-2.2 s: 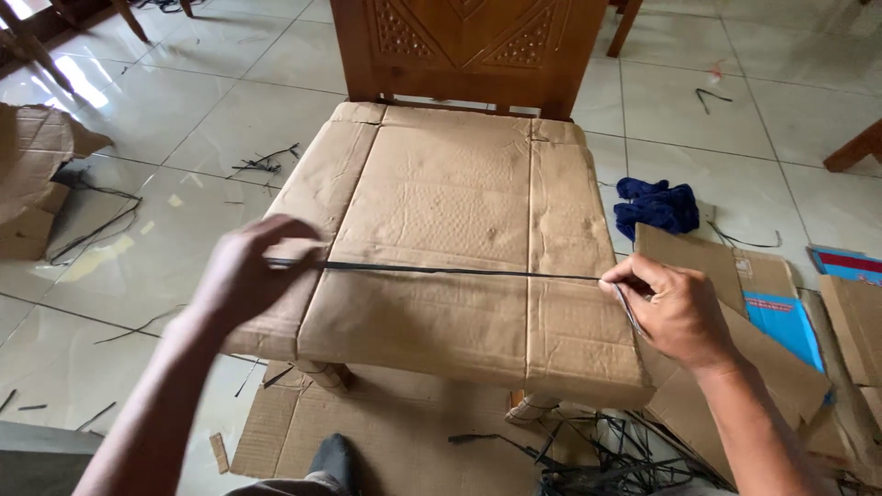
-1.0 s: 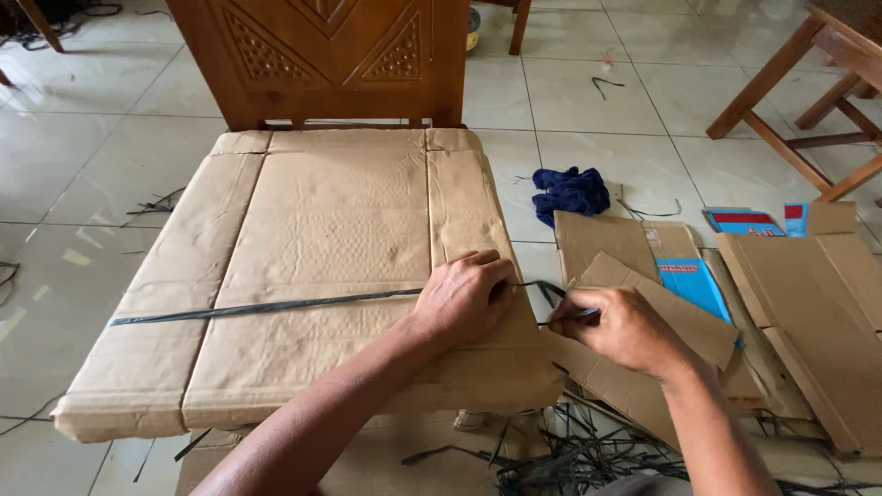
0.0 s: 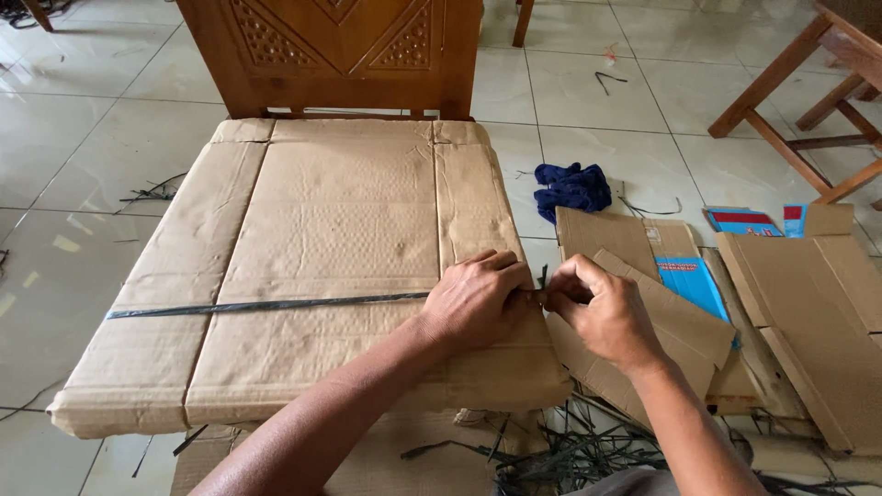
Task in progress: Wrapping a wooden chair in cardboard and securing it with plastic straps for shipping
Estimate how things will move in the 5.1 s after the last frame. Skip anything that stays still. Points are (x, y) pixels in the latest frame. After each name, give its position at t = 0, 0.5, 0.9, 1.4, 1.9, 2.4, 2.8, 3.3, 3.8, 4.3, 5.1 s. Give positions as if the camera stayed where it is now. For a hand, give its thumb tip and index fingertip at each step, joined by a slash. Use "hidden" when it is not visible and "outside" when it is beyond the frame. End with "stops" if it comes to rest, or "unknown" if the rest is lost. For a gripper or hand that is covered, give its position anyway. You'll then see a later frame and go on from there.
left hand: (523, 298)/(519, 288) (518, 301)/(523, 283) (529, 301)/(536, 285) (536, 299)/(536, 292) (525, 295)/(524, 286) (527, 297)/(528, 287) (525, 299)/(526, 292) (530, 305)/(532, 298) (526, 298)/(527, 285) (545, 287)/(543, 276) (532, 300)/(529, 294)
right hand: (547, 299)/(551, 288) (550, 299)/(537, 305) (555, 299)/(538, 295) (549, 284)/(541, 280) (550, 291)/(544, 280) (574, 288)/(565, 306) (556, 283)/(546, 291) (568, 260)/(559, 279) (558, 266)/(557, 288) (556, 270)/(546, 284) (562, 271)/(553, 281)

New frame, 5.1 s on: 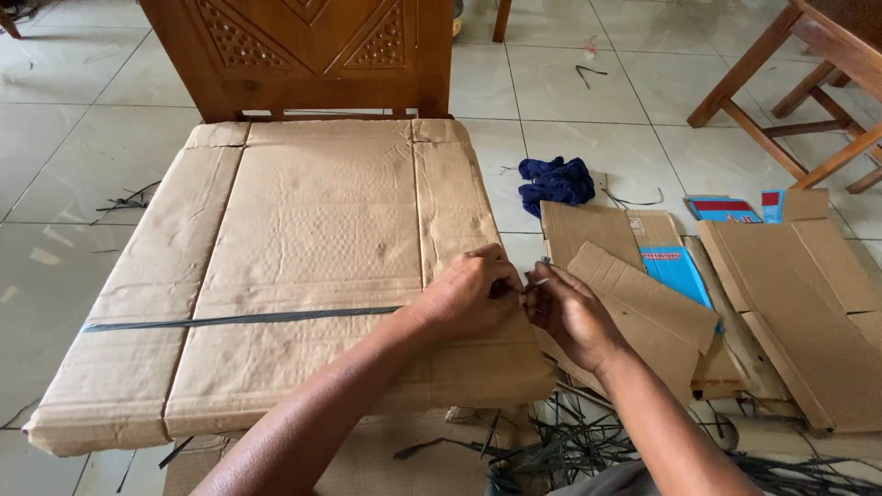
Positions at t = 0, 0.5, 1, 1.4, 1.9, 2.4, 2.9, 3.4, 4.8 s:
right hand: (541, 269)/(532, 279) (529, 316)/(529, 303) (555, 314)/(539, 312) (549, 304)/(538, 304) (528, 301)/(533, 290) (526, 308)/(524, 301) (531, 301)/(523, 304) (529, 305)/(522, 305) (536, 330)/(531, 325)

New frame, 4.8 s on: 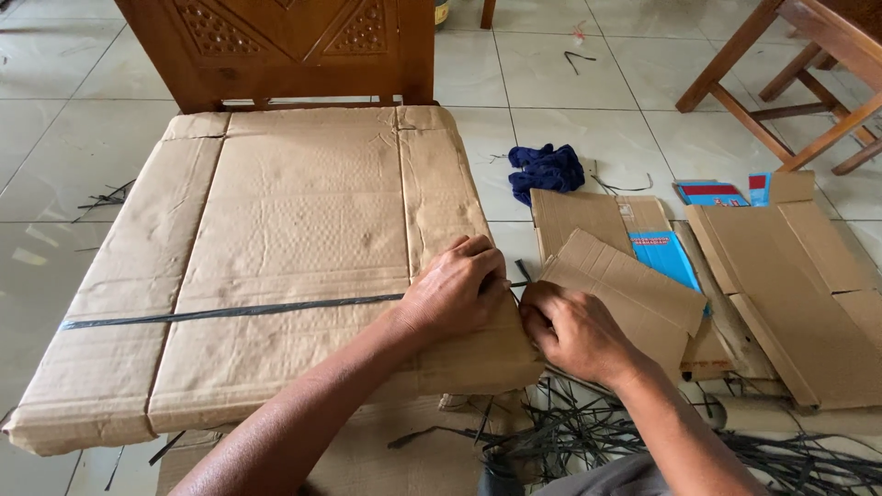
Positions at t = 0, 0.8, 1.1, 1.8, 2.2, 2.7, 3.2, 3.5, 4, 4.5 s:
black plastic strap: hidden hidden hidden hidden (451, 481) outside (425, 459) (421, 463) (385, 493) outside
left hand: (499, 285)/(494, 280) (511, 288)/(514, 275) (527, 320)/(524, 317) (445, 472)/(444, 470) (431, 450)/(444, 461) (367, 450)/(375, 462) (376, 443)/(405, 459) (346, 440)/(360, 437) (296, 449)/(305, 438) (282, 449)/(293, 448)
right hand: (530, 315)/(525, 311) (542, 354)/(541, 348) (530, 374)/(543, 380) (468, 456)/(466, 449) (436, 435)/(424, 422) (473, 415)/(468, 412) outside/(385, 486) (396, 493)/(387, 476) (396, 495)/(406, 490) (283, 449)/(292, 451)

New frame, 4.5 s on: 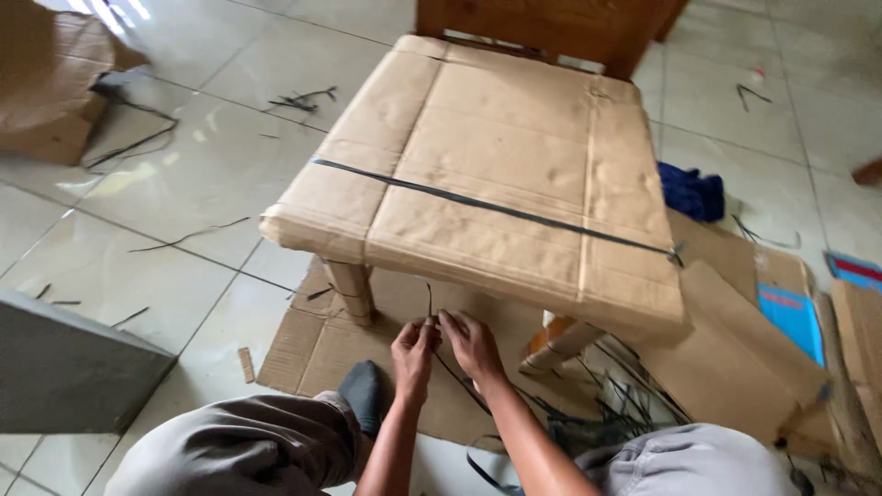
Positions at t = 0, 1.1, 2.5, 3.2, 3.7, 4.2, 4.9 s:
black plastic strap: (471, 394) (388, 313) (409, 353) (432, 319) (478, 329) (480, 317) (483, 313)
left hand: (429, 319)/(434, 323) (292, 224)/(307, 216) (250, 258)/(268, 275) (492, 328)/(498, 347) (563, 343)/(569, 343) (546, 308)/(545, 329) (557, 323)/(561, 328)
right hand: (442, 314)/(438, 323) (388, 240)/(409, 246) (404, 281)/(396, 281) (514, 308)/(513, 300) (536, 314)/(532, 308) (661, 362)/(653, 345) (699, 274)/(679, 265)

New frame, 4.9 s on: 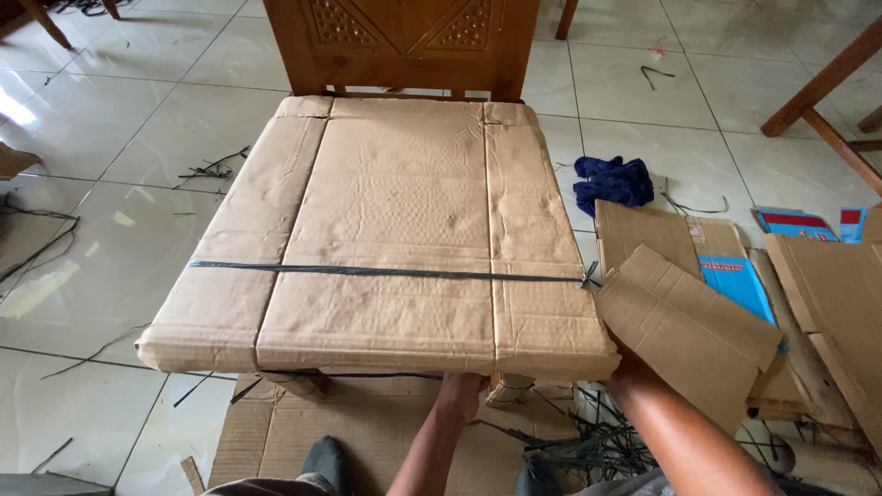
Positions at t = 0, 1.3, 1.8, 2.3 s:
black plastic strap: (400, 375) (111, 352) (304, 195) (385, 204)
left hand: (484, 361)/(490, 365) (72, 237)/(92, 233) (432, 160)/(441, 154) (529, 208)/(531, 204)
right hand: (597, 287)/(580, 279) (527, 203)/(529, 207) (529, 198)/(530, 203) (546, 194)/(545, 184)

